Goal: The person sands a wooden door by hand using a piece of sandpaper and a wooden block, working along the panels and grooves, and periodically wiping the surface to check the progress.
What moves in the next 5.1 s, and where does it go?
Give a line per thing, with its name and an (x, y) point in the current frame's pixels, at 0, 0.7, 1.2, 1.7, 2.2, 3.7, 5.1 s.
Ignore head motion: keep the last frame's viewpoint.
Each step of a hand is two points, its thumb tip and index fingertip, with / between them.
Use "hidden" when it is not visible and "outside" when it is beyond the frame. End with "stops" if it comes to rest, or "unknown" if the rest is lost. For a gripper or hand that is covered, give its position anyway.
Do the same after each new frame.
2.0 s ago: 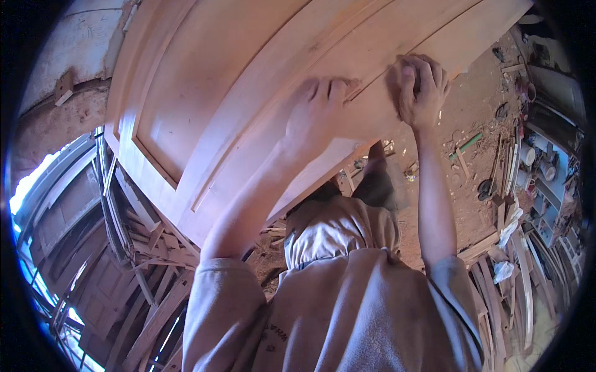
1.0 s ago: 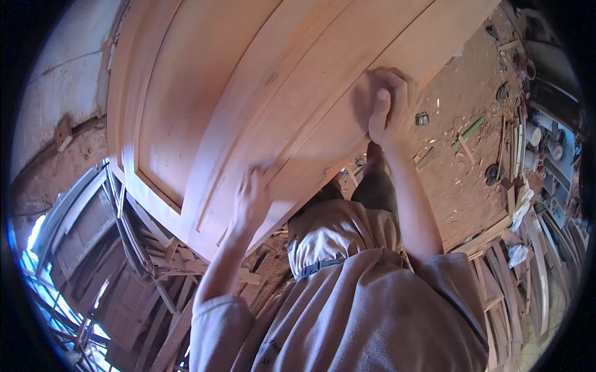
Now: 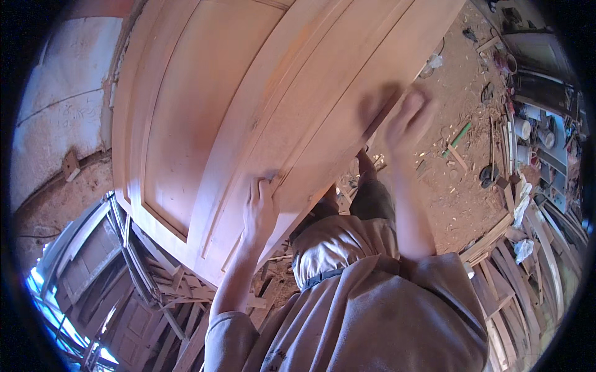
wooden sanding block with sandpaper: (267, 184) (299, 129) (384, 18) (316, 110) outside outside outside
left hand: (280, 190)/(279, 166) (308, 141)/(312, 118) (387, 32)/(384, 16) (320, 123)/(323, 98) (405, 4)/outside outside outside
right hand: (405, 93)/(411, 84) (416, 53)/(434, 53) (414, 59)/(431, 56) (412, 59)/(431, 56) (408, 59)/(426, 58) (450, 15)/(453, 19) outside

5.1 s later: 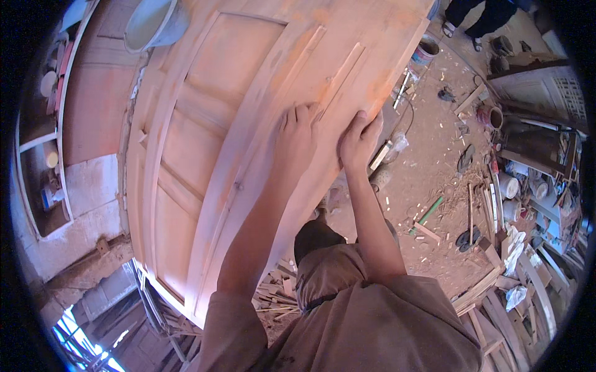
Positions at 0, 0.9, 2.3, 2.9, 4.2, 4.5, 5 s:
wooden sanding block with sandpaper: (310, 114) (349, 56) (352, 50) (272, 180) (303, 128) (354, 49) (283, 168)
left hand: (312, 125)/(308, 108) (358, 61)/(347, 52) (359, 58)/(346, 49) (277, 184)/(275, 169) (306, 134)/(306, 119) (361, 52)/(350, 46) (287, 174)/(286, 153)

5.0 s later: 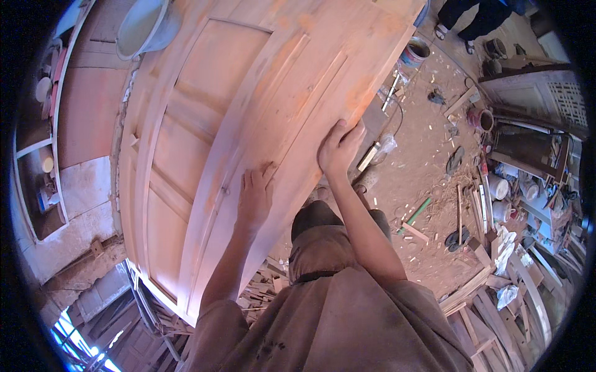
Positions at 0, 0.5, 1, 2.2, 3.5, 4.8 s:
wooden sanding block with sandpaper: (265, 175) (336, 64) (288, 140) (317, 87) (229, 259) (278, 155)
left hand: (270, 181)/(268, 160) (337, 75)/(338, 59) (294, 149)/(297, 129) (323, 97)/(326, 78) (235, 265)/(229, 254) (284, 163)/(282, 150)
right hand: (341, 121)/(357, 116) (340, 125)/(355, 119) (341, 125)/(356, 118) (340, 124)/(357, 119) (358, 106)/(373, 108) (338, 121)/(352, 119)

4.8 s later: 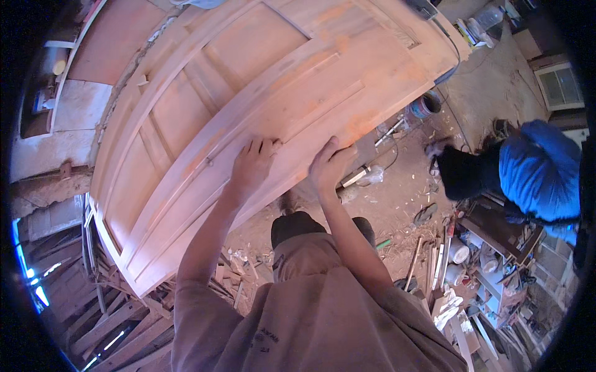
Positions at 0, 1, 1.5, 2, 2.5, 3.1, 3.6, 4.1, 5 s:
wooden sanding block with sandpaper: (270, 147) (344, 79) (299, 118) (294, 118) (317, 100) (263, 142) (358, 78) (254, 158) (372, 263)
left hand: (272, 157)/(275, 144) (348, 81)/(345, 73) (300, 122)/(301, 113) (299, 122)/(298, 112) (320, 104)/(321, 95) (270, 139)/(272, 130) (365, 84)/(358, 74) (249, 130)/(266, 122) (385, 243)/(390, 242)
right hand: (333, 138)/(347, 141) (334, 137)/(349, 140) (336, 138)/(346, 142) (335, 138)/(343, 144) (333, 139)/(350, 142) (331, 140)/(347, 141) (336, 140)/(347, 144) (333, 134)/(350, 138) (416, 215)/(399, 208)

